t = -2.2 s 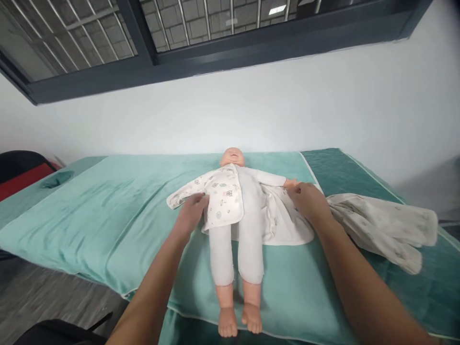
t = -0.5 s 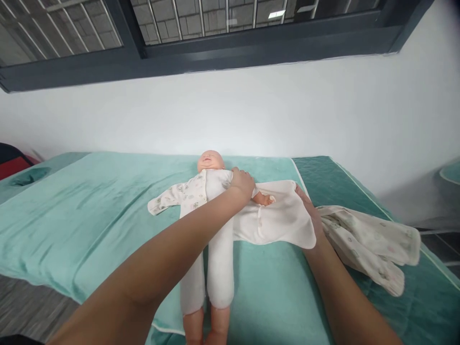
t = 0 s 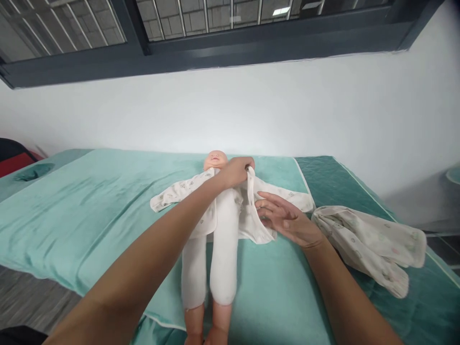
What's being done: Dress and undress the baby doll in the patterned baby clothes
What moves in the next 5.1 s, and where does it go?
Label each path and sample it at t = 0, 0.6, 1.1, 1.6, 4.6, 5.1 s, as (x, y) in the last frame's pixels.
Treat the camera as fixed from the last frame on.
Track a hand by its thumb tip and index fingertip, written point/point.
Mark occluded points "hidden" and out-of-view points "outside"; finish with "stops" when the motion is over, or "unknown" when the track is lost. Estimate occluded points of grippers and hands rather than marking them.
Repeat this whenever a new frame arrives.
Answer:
baby doll: (221, 220) (222, 229) (222, 229) (222, 229) (220, 206) (218, 207)
patterned baby shirt: (234, 199) (219, 205) (212, 209) (213, 210) (232, 187) (233, 187)
left hand: (245, 175)/(251, 176) (217, 177)/(219, 176) (199, 185)/(204, 181) (183, 244)/(183, 249) (210, 178)/(220, 177) (189, 182)/(200, 177)
right hand: (281, 223)/(258, 195) (243, 222)/(239, 222) (239, 259)/(230, 243) (240, 259)/(240, 260) (254, 182)/(247, 183) (291, 185)/(284, 183)

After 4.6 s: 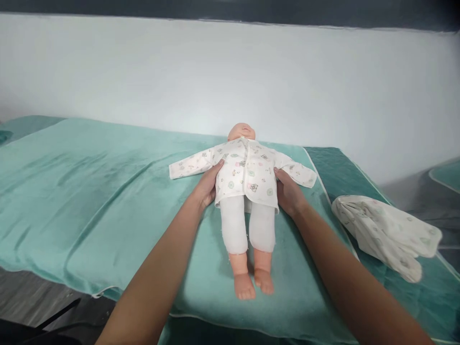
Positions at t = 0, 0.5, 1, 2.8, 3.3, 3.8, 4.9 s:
patterned baby shirt: (247, 172) (245, 173) (245, 174) (248, 180) (255, 184) hidden hidden
left hand: (225, 162)/(233, 161) (196, 165)/(208, 160) (216, 179)/(219, 171) (190, 193)/(182, 193) (195, 206)/(188, 201) (227, 223)/(228, 215) unknown
right hand: (274, 168)/(264, 169) (308, 174)/(301, 171) (304, 184)/(319, 172) (316, 200)/(311, 203) (352, 236)/(361, 224) unknown

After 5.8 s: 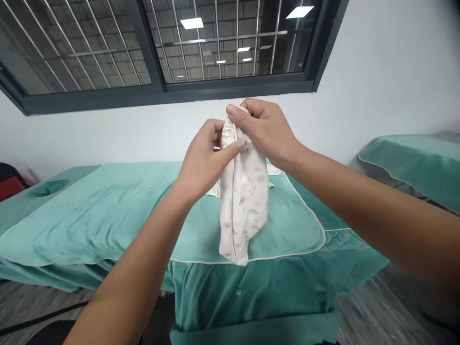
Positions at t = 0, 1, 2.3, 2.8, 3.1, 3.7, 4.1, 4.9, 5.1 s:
patterned baby pants: (243, 190) (233, 204) (238, 189) (244, 213) (251, 226) (247, 215) (243, 200) (238, 193) (238, 193)
left hand: (244, 138)/(232, 138) (246, 182)/(248, 181) (235, 159)/(244, 161) (255, 196)/(254, 199) unknown
right hand: (227, 107)/(244, 130) (243, 151)/(238, 164) (247, 165)/(235, 170) (258, 202)/(250, 203) (256, 213)/(252, 211) (264, 196)/(261, 195) (261, 184)/(259, 183) (244, 183)/(244, 185) (237, 180)/(240, 186)

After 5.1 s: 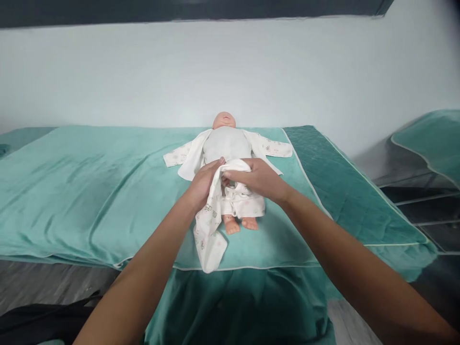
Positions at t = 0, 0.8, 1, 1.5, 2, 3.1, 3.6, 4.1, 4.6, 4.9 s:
patterned baby pants: (223, 203) (221, 211) (223, 211) (234, 213) (234, 207) (230, 206) (236, 202) (244, 224) (244, 232) (237, 231)
right hand: (225, 175)/(230, 182) (217, 193)/(222, 191) (225, 178)/(222, 176) (224, 183)/(218, 179) (229, 186)/(225, 171) (223, 192)/(218, 186) (227, 182)/(224, 176) (232, 200)/(230, 201) (233, 212)/(234, 211) (225, 218)/(230, 213)

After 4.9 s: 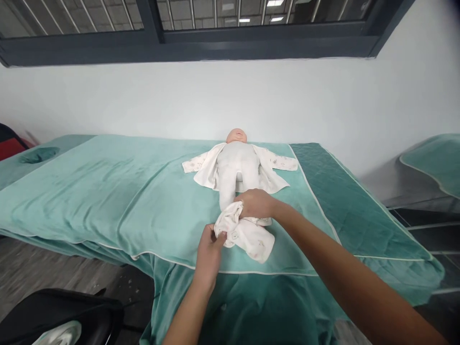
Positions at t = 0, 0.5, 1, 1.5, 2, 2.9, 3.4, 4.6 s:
patterned baby pants: (245, 230) (242, 223) (232, 213) (235, 207) (235, 210) (237, 205) stops
left hand: (225, 229)/(223, 232) (218, 210)/(217, 211) (214, 190)/(214, 189) (215, 186)/(213, 183) (223, 207)/(219, 220) (218, 194)/(216, 201) (226, 224)/(226, 225) (216, 185)/(220, 183)
right hand: (235, 218)/(240, 214) (236, 210)/(231, 206) (234, 208)/(230, 203) (238, 191)/(236, 192) (233, 196)/(233, 196) (240, 191)/(239, 193) (240, 192)/(237, 193) (237, 193)/(241, 193)

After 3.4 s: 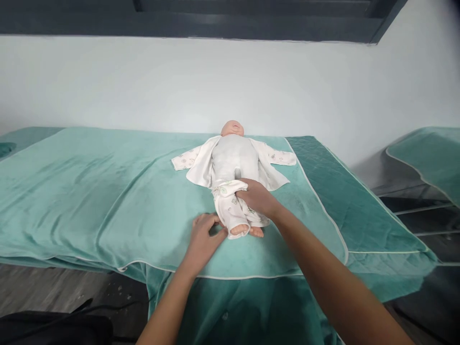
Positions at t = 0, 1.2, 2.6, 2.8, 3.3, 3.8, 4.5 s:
patterned baby pants: (236, 207) (239, 206) (241, 192) (239, 190) stops
left hand: (225, 229)/(225, 230) (213, 185)/(217, 183) (209, 161)/(209, 167) (213, 150)/(213, 157) (214, 150)/(214, 159) (217, 153)/(216, 154) (210, 146)/(210, 150)
right hand: (239, 193)/(236, 194) (237, 195)/(241, 193) (259, 155)/(261, 164) (261, 154)/(263, 161) (262, 154)/(262, 156) (251, 161)/(254, 160) (248, 149)/(254, 151)

